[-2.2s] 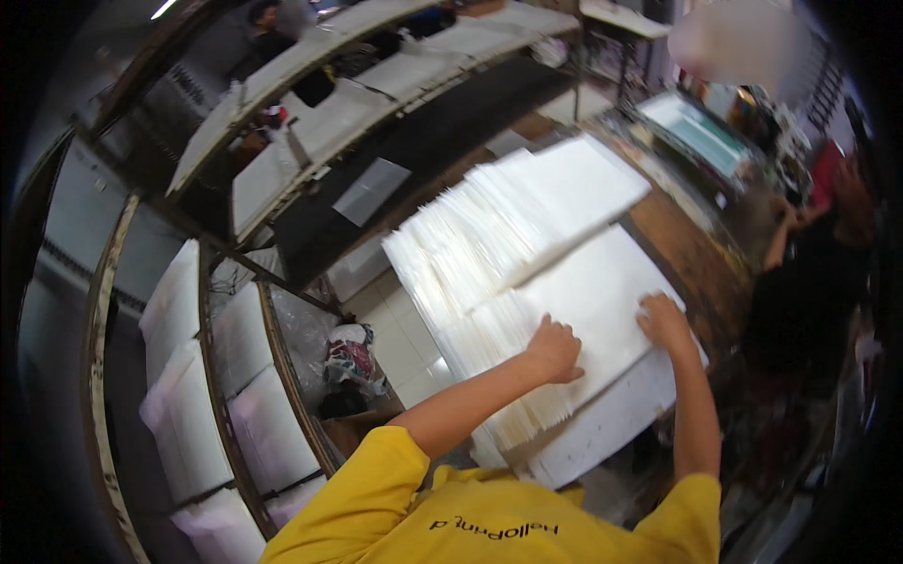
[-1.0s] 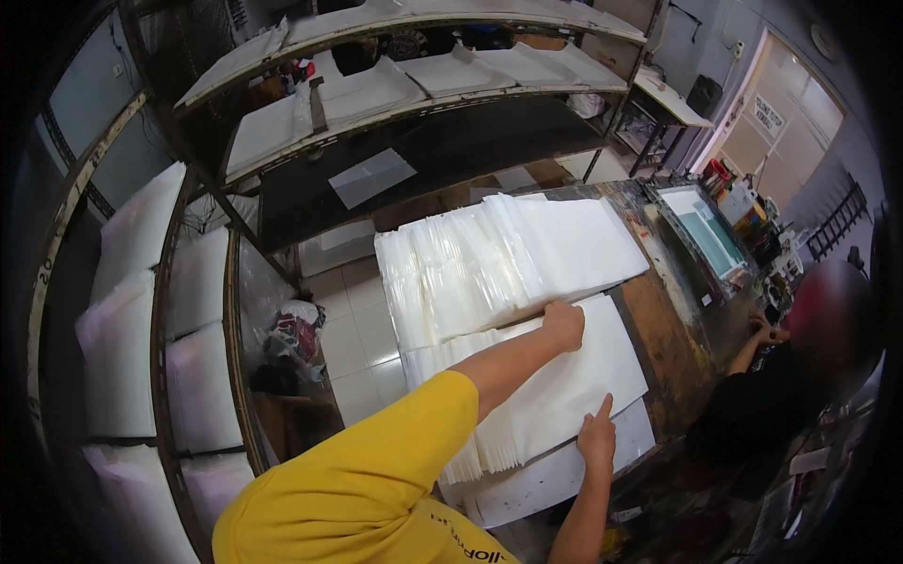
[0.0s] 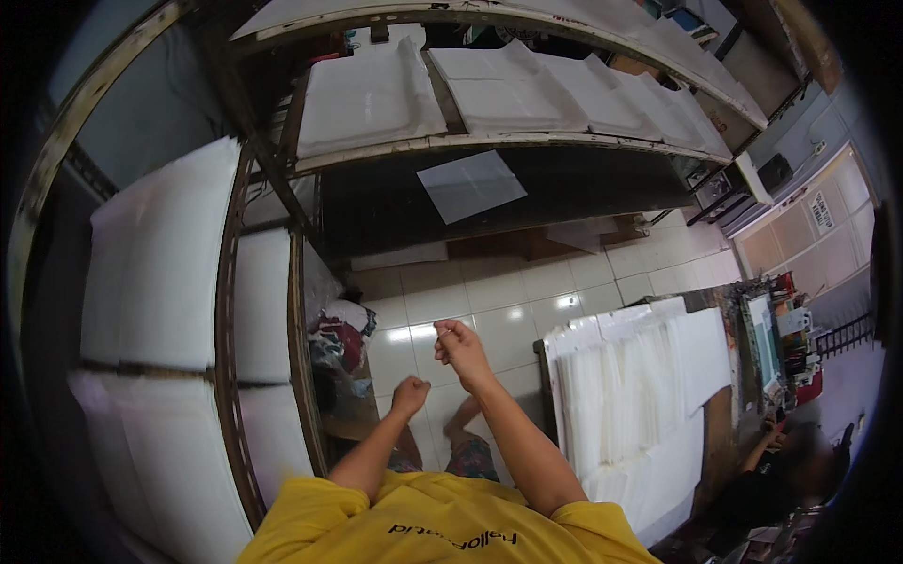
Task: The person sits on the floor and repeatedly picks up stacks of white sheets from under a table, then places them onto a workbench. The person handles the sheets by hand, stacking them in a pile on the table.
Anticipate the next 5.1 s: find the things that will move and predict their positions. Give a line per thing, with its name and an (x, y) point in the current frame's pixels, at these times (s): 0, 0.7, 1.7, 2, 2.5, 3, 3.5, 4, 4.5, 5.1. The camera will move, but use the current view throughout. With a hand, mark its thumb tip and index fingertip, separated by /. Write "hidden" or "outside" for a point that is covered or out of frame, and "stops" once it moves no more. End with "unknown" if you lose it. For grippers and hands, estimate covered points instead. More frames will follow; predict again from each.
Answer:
stack of white plastic sheets: (399, 257) hidden hidden hidden hidden hidden hidden (433, 277) (469, 323) (465, 324)
left hand: (429, 383)/(422, 388) (393, 337)/(388, 332) (374, 321)/(370, 310) (375, 321)/(369, 309) (374, 320)/(370, 309) (374, 320)/(370, 309) (381, 320)/(374, 309) (401, 317)/(397, 304) (444, 312)/(424, 289) (439, 316)/(446, 299)
right hand: (442, 332)/(437, 329) (454, 280)/(460, 279) (452, 250)/(458, 247) (457, 250)/(462, 246) (452, 253)/(458, 249) (462, 254)/(466, 250) (459, 252)/(464, 248) (462, 297)/(465, 297) (494, 348)/(496, 349) (495, 344)/(497, 344)

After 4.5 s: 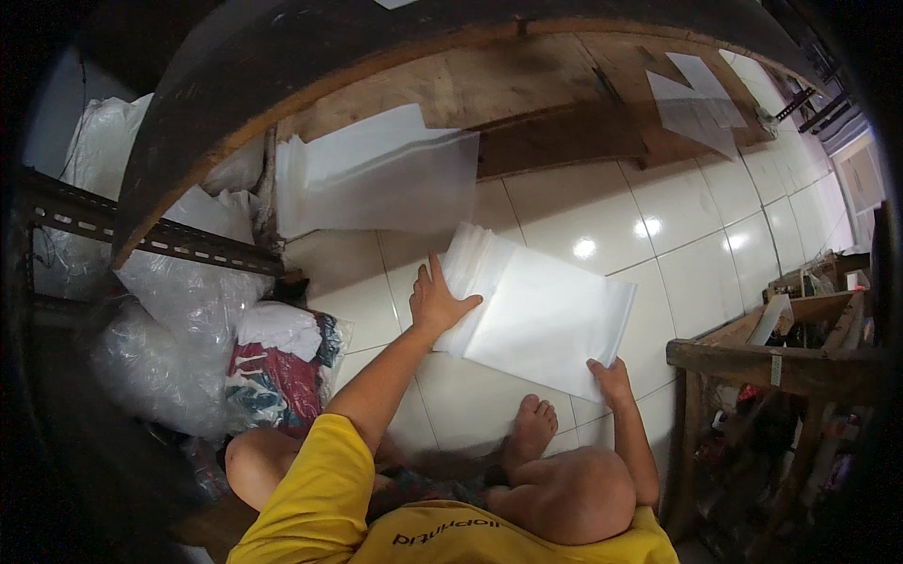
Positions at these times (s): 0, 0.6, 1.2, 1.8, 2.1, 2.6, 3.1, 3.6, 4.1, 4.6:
stack of white plastic sheets: (533, 310) (526, 311) (528, 310) (525, 316) (526, 309) (527, 309) (529, 307) (535, 306) (512, 311) (500, 309)
left hand: (477, 301)/(427, 254) (468, 309)/(477, 270) (471, 295)/(476, 274) (460, 312)/(427, 282) (460, 304)/(434, 287) (462, 310)/(435, 288) (462, 311)/(433, 288) (471, 316)/(445, 297) (477, 329)/(454, 313) (482, 330)/(460, 315)
right hand: (588, 360)/(590, 355) (589, 350)/(591, 346) (590, 349)/(590, 347) (586, 349)/(587, 345) (584, 344)/(586, 337) (584, 341)/(585, 334) (588, 340)/(591, 330) (605, 325)/(608, 318) (556, 329)/(572, 309) (543, 329)/(556, 312)

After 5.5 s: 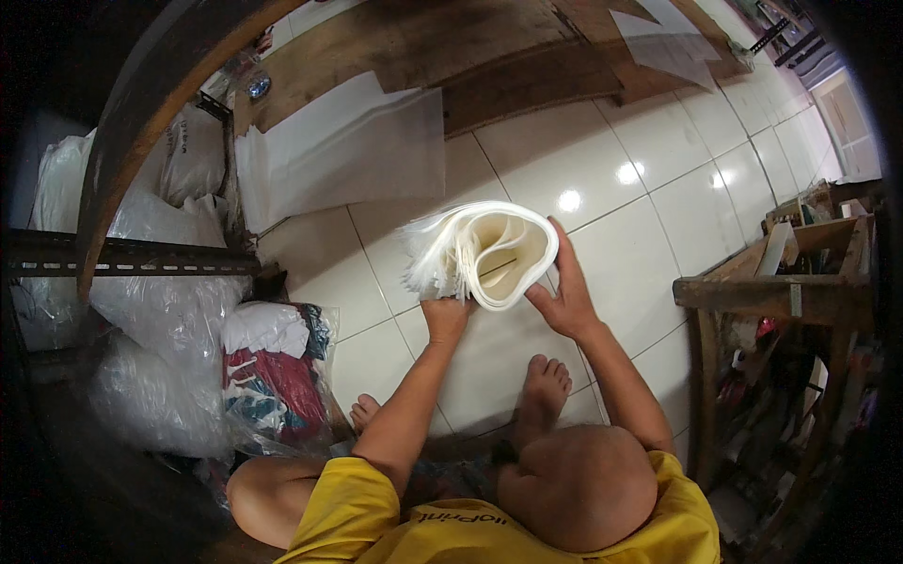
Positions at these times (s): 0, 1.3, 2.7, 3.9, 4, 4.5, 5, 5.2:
stack of white plastic sheets: (487, 255) (453, 262) (469, 291) hidden hidden hidden hidden hidden
left hand: (479, 283)/(452, 255) (477, 283)/(463, 265) (442, 379)/(417, 357) unknown
right hand: (516, 286)/(542, 220) (442, 294)/(470, 184) (591, 303)/(593, 277) unknown

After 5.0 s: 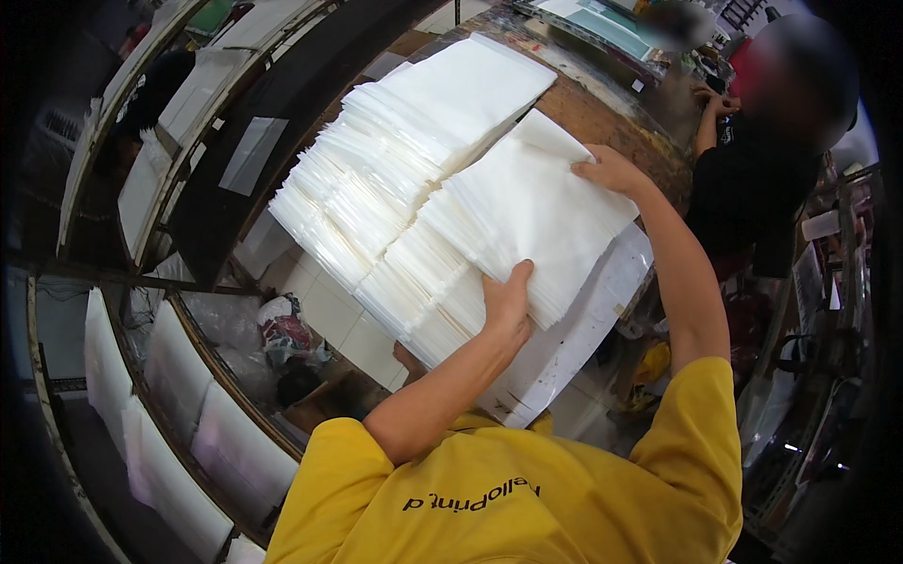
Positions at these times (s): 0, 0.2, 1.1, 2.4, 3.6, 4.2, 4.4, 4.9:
left hand: (529, 260)/(509, 252) (520, 263)/(502, 256) (499, 261)/(498, 262) (502, 263)/(487, 257) (521, 258)/(507, 248) (523, 258)/(516, 254) (535, 263)/(520, 255) (303, 293)/(305, 285)
right hand: (572, 170)/(567, 160) (566, 172)/(563, 158) (541, 170)/(540, 154) (549, 173)/(547, 142) (580, 143)/(575, 123) (557, 173)/(557, 158) (556, 175)/(560, 157) (571, 117)/(569, 106)

